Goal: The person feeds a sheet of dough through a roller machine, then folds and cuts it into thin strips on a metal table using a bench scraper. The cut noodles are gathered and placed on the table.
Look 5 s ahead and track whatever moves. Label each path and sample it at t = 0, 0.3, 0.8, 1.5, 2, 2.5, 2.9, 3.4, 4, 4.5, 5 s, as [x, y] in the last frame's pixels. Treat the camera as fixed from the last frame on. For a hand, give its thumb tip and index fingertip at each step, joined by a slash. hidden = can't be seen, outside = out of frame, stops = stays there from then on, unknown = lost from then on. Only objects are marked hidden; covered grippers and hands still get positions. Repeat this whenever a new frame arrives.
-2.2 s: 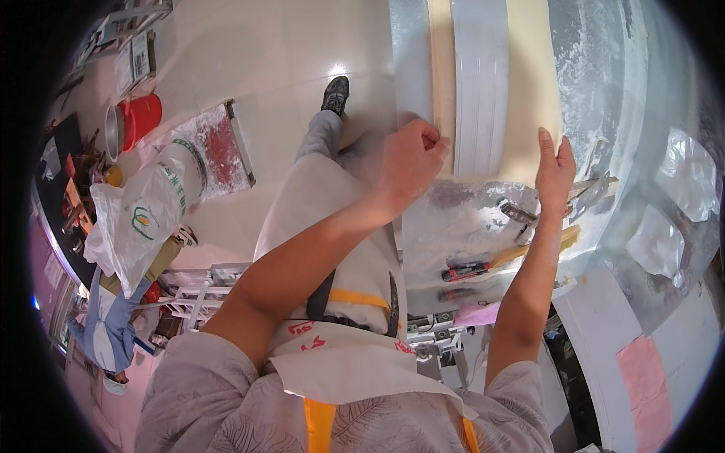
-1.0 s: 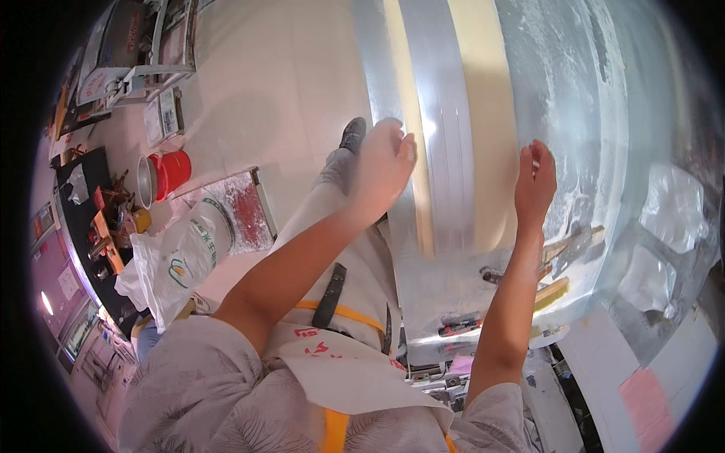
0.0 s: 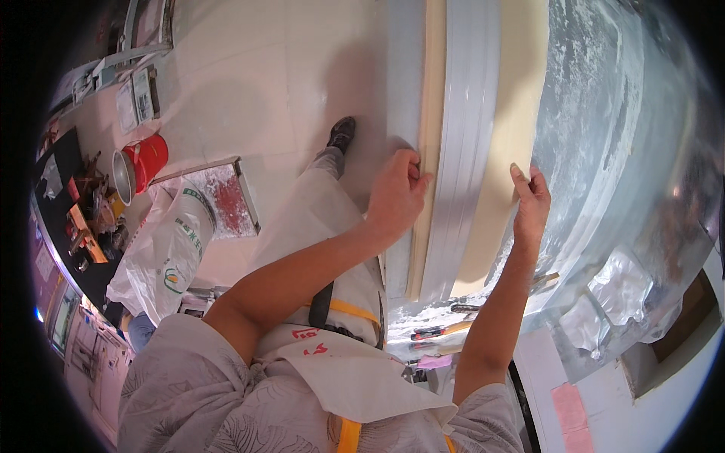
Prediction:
long folded dough sheet: [514, 113] [519, 110] [523, 105] [522, 105] [521, 110] [522, 108] [521, 105] [523, 107] [515, 92] [513, 77] [518, 48]
left hand: [427, 177]/[416, 165] [430, 181]/[420, 167] [432, 174]/[423, 164] [435, 171]/[426, 166] [432, 170]/[423, 164] [432, 170]/[423, 164] [433, 170]/[423, 165] [436, 169]/[427, 167] [429, 179]/[417, 174] [415, 99]/[405, 104] [437, 39]/[426, 47]
right hand: [516, 168]/[518, 167] [513, 171]/[519, 166] [521, 146]/[519, 145] [527, 143]/[521, 150] [522, 147]/[529, 148] [518, 142]/[522, 142] [523, 136]/[521, 143] [533, 135]/[527, 142] [531, 137]/[528, 153] [547, 121]/[552, 123] [542, 13]/[549, 29]

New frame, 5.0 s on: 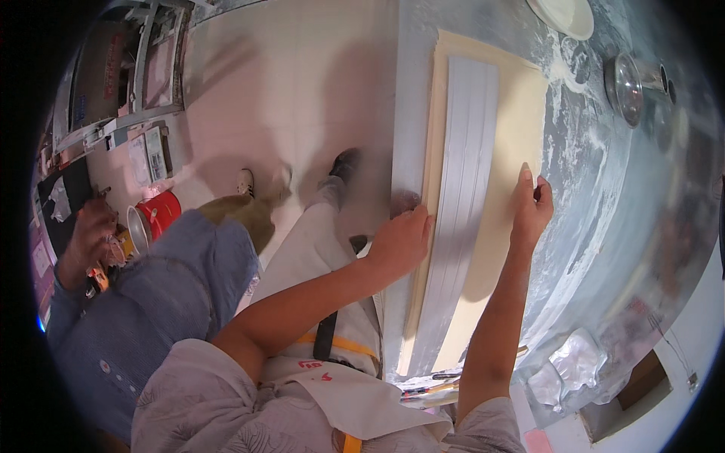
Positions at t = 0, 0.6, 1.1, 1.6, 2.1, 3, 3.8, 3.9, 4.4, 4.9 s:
long folded dough sheet: [501, 195] [504, 198] [505, 198] [509, 197] [508, 209] [479, 268] stops
long grooved metal straightedge: [462, 198] [462, 198] [462, 198] [462, 198] [462, 198] [433, 220] [437, 278] [438, 283] [437, 292] [438, 292]
left hand: [428, 220]/[420, 224] [439, 81]/[430, 79] [441, 83]/[435, 72] [444, 80]/[437, 70] [441, 94]/[433, 86] [470, 249]/[463, 215] [473, 275]/[456, 240] [470, 282]/[453, 248] [457, 311]/[436, 284] [458, 305]/[435, 280]
right hand: [527, 173]/[532, 177] [539, 120]/[540, 126] [537, 98]/[541, 101] [547, 92]/[546, 97] [552, 100]/[558, 106] [421, 336]/[457, 334] [408, 367]/[430, 366] stops

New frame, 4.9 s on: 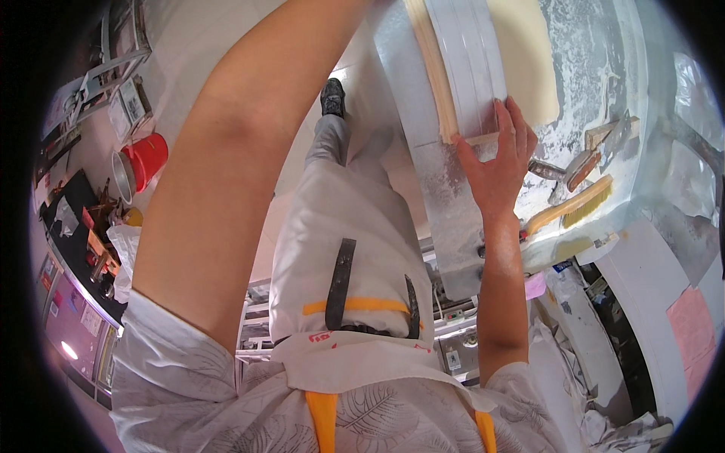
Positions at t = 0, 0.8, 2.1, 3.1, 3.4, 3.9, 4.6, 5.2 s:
long grooved metal straightedge: [470, 51] outside [457, 22] outside outside outside hidden hidden
right hand: [462, 140]/[499, 104] [462, 146]/[497, 111] [463, 142]/[497, 108] [461, 149]/[496, 112] [462, 148]/[497, 111] [460, 145]/[496, 111] [505, 181]/[526, 174] [577, 160]/[590, 180]

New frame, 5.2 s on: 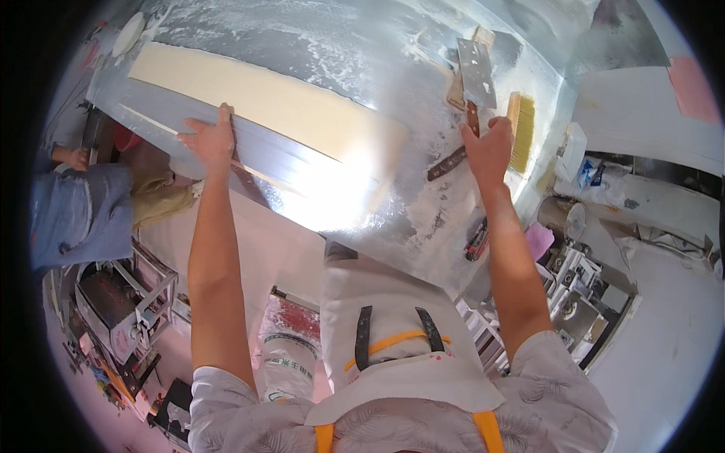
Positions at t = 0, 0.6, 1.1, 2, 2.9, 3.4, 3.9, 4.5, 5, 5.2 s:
cleaver with wooden handle: [476, 83] [445, 66] [215, 43] [128, 83] [131, 90] [130, 88] [139, 88] [181, 52] [180, 63] [179, 67]
left hand: [226, 106]/[185, 123] [226, 101]/[185, 123] [183, 82]/[153, 99] [179, 82]/[152, 100] [177, 83]/[152, 99] [178, 82]/[151, 100] [178, 82]/[155, 95] [193, 85]/[173, 85] [270, 138]/[241, 109] [268, 139]/[237, 112]
right hand: [463, 126]/[491, 125] [450, 111]/[454, 121] [200, 76]/[209, 77] [120, 99]/[128, 92] [128, 101]/[130, 91] [134, 95]/[138, 94] [138, 98]/[141, 92] [156, 84]/[164, 78] [141, 95]/[146, 93] [153, 98]/[162, 93]

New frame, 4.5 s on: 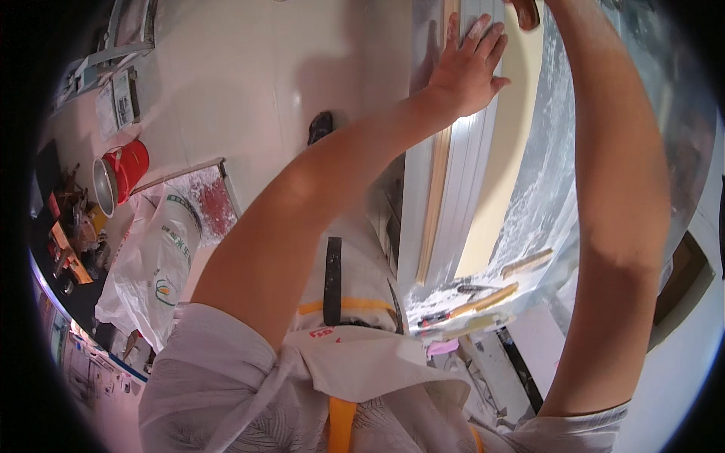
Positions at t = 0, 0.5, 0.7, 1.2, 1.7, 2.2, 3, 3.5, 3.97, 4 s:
cleaver with wooden handle: [524, 9] [514, 13] [509, 14] outside [473, 29] [471, 73] [467, 116] [463, 164] [462, 177] [461, 179]
left hand: [506, 78]/[504, 37] [466, 205]/[487, 164] [468, 210]/[485, 163] [465, 209]/[483, 162] [466, 208]/[483, 161] [466, 207]/[481, 159] [458, 226]/[461, 190] [459, 225]/[460, 191] [452, 244]/[455, 216] [450, 249]/[453, 222]
right hand: outside outside outside/[481, 1] [479, 18]/[486, 26] [482, 56]/[484, 57] [475, 109]/[488, 113] [469, 144]/[474, 145] [470, 199]/[478, 195] [470, 210]/[476, 199] [471, 210]/[477, 199]

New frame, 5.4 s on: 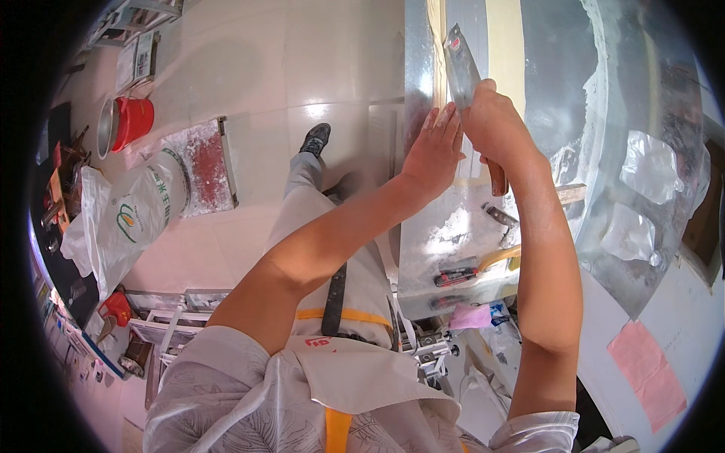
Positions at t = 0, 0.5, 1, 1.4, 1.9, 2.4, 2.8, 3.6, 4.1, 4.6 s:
cleaver with wooden handle: [462, 74] [465, 78] [463, 82] [461, 109] [458, 127] [453, 150] [446, 155] [448, 160] [448, 186] [445, 169]
narrow dough edge strip: [436, 62] [436, 62] [436, 62] [436, 62] [436, 62] [436, 62] [436, 62] [424, 113] [420, 114] [427, 118]
left hand: [463, 154]/[460, 121] [428, 91]/[429, 73] [450, 25]/[441, 11] [450, 29]/[440, 7] [452, 59]/[441, 28] [451, 64]/[438, 32] [451, 65]/[439, 30] [447, 62]/[437, 20] [444, 55]/[439, 28] [452, 47]/[447, 29]
right hand: [468, 124]/[485, 108] [484, 117]/[484, 113] [478, 122]/[481, 118] [470, 156]/[478, 148] [465, 177]/[474, 166] [449, 205]/[465, 190] [440, 210]/[453, 198] [434, 205]/[447, 204] [445, 231]/[451, 235] [436, 210]/[443, 211]

